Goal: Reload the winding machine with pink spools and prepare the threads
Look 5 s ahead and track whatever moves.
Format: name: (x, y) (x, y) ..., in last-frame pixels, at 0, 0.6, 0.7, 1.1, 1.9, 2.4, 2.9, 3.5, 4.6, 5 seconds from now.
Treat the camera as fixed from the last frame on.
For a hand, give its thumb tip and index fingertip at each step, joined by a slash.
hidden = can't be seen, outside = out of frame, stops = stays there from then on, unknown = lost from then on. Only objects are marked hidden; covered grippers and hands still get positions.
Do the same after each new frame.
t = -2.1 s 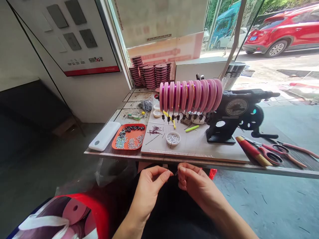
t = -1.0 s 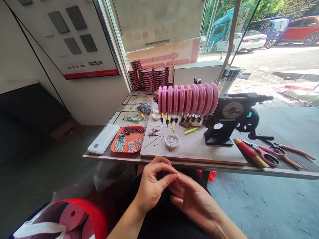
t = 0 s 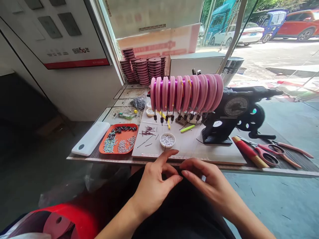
green lighter: (125, 116) (125, 116) (125, 116) (125, 116) (125, 116) (125, 116) (125, 116) (125, 116) (125, 116) (117, 127)
short dark cord piece: (180, 173) (172, 157) (175, 157) (174, 156) (174, 157) (175, 173) (167, 188) (163, 185) (123, 183) (72, 198)
left hand: (180, 177)/(178, 151) (166, 162)/(169, 153) (169, 173)/(172, 156) (171, 180)/(171, 154) (173, 181)/(172, 154) (172, 173)/(174, 176) (169, 188)/(166, 197) (165, 185)/(165, 193) (121, 182)/(122, 187) (69, 197)/(74, 203)
right hand: (182, 171)/(181, 174) (182, 158)/(180, 158) (181, 158)/(180, 158) (180, 158)/(179, 158) (181, 156)/(179, 156) (181, 173)/(180, 180) (168, 190)/(168, 189) (165, 188)/(167, 190) (139, 172)/(136, 175) (114, 124)/(118, 121)

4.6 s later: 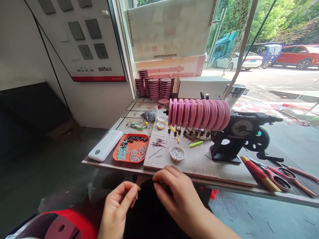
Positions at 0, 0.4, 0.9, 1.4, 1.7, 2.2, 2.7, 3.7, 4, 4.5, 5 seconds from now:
green lighter: (137, 127) (131, 136) (120, 158) (112, 216) (112, 217) (110, 217) (115, 207) (121, 199) (119, 201) (118, 204) (126, 198)
short dark cord piece: (139, 188) (94, 196) (86, 221) (94, 221) (95, 221) (97, 220) (94, 219) (102, 215) (104, 212) (104, 212) (112, 204)
left hand: (138, 187)/(137, 193) (92, 194)/(94, 202) (82, 217)/(86, 225) (91, 224)/(93, 229) (92, 223)/(94, 229) (93, 222)/(96, 228) (95, 218)/(99, 226) (100, 215)/(107, 219) (104, 219)/(103, 216) (103, 218)/(105, 217) (112, 207)/(112, 211)
right hand: (156, 178)/(152, 181) (128, 132)/(132, 129) (106, 170)/(109, 165) (104, 201)/(106, 228) (104, 202)/(106, 227) (99, 204)/(108, 225) (92, 221)/(96, 217) (102, 207)/(107, 214) (103, 208)/(108, 219) (102, 209)/(109, 223) (113, 199)/(118, 216)

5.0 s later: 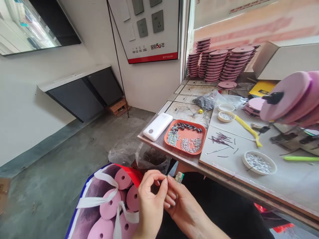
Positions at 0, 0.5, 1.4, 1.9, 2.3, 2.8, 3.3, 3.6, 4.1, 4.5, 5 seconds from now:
green lighter: (179, 178) (210, 189) (254, 213) (316, 221) (299, 196) (297, 193) (303, 197) (290, 192) (304, 194) (300, 193) outside
short dark cord piece: (166, 177) (224, 133) hidden hidden hidden hidden hidden hidden hidden hidden hidden
short dark cord piece: hidden hidden (234, 161) (265, 189) (266, 185) (268, 183) (268, 182) (262, 180) (266, 182) (263, 172) outside
left hand: (166, 179)/(167, 183) (218, 133)/(220, 137) (228, 159)/(232, 163) (258, 183)/(265, 192) (248, 194)/(260, 180) (236, 193)/(253, 175) (237, 191)/(253, 174) (237, 191)/(252, 174) (242, 192)/(254, 174) (249, 188)/(256, 166) outside
right hand: (171, 175)/(172, 190) (197, 188)/(192, 196) (224, 204)/(223, 217) (274, 199)/(270, 195) (294, 192)/(276, 183) (287, 193)/(275, 179) (289, 194)/(278, 181) (290, 193)/(269, 180) (289, 192)/(278, 173) (294, 185)/(274, 184) outside

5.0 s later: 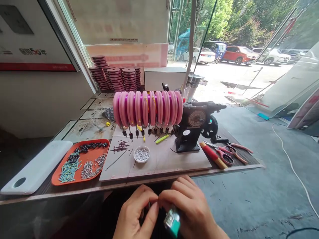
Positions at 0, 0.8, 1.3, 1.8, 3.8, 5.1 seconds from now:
green lighter: (172, 222) (194, 158) (194, 165) (194, 165) (194, 165) outside
pink-handled scissors: (223, 153) (223, 153) (222, 149) hidden (230, 158) hidden
short dark cord piece: (159, 200) (154, 188) (155, 206) (162, 217) (155, 215) outside
left hand: (158, 202)/(160, 207) (155, 185)/(154, 192) (155, 202)/(157, 214) (159, 214)/(159, 224) (153, 212)/(154, 222) outside
right hand: (169, 195)/(164, 204) (205, 159)/(200, 154) (222, 149)/(225, 147) unknown

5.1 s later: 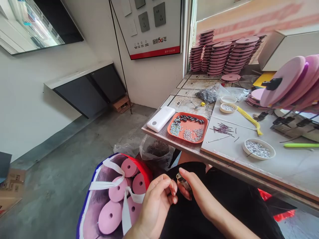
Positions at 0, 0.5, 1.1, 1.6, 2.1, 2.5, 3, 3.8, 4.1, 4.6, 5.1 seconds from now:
green lighter: (183, 183) (180, 183) (177, 182) (162, 177) (164, 176) (169, 171) (175, 169) (175, 198) (176, 197) (169, 173) (171, 177)
short dark cord piece: (172, 181) (172, 180) (170, 179) (158, 178) (159, 178) (160, 176) (162, 178) (164, 179) (165, 178) (165, 179) (168, 181)
left hand: (171, 178)/(171, 188) (171, 179)/(172, 188) (168, 178)/(170, 187) (157, 177)/(157, 184) (157, 177)/(158, 183) (159, 174)/(161, 183) (162, 178)/(163, 177) (164, 177)/(164, 179) (163, 176)/(164, 178) (166, 180)/(162, 168) (167, 184)/(159, 160)
right hand: (179, 167)/(186, 194) (176, 170)/(179, 194) (172, 169)/(174, 194) (159, 168)/(162, 190) (160, 168)/(163, 190) (167, 169)/(168, 185) (160, 178)/(161, 178) (168, 185)/(163, 186) (168, 185)/(163, 184) (169, 167)/(178, 186) (169, 169)/(178, 188)

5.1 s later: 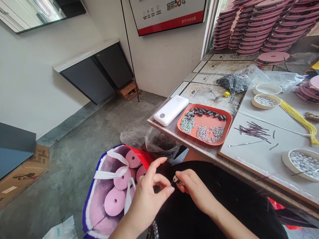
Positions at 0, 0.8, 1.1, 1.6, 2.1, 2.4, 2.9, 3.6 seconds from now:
green lighter: (177, 181) (182, 177) (190, 182) (253, 219) outside outside outside outside
short dark cord piece: (173, 185) (172, 185) (186, 171) hidden hidden hidden hidden hidden
left hand: (172, 187)/(165, 159) (172, 186)/(164, 159) (184, 167)/(184, 146) (263, 111)/(282, 102) (279, 156)/(293, 155) outside outside (311, 227)/outside
right hand: (175, 170)/(184, 191) (179, 165)/(185, 189) (192, 165)/(189, 194) (294, 236)/(234, 223) outside outside outside unknown

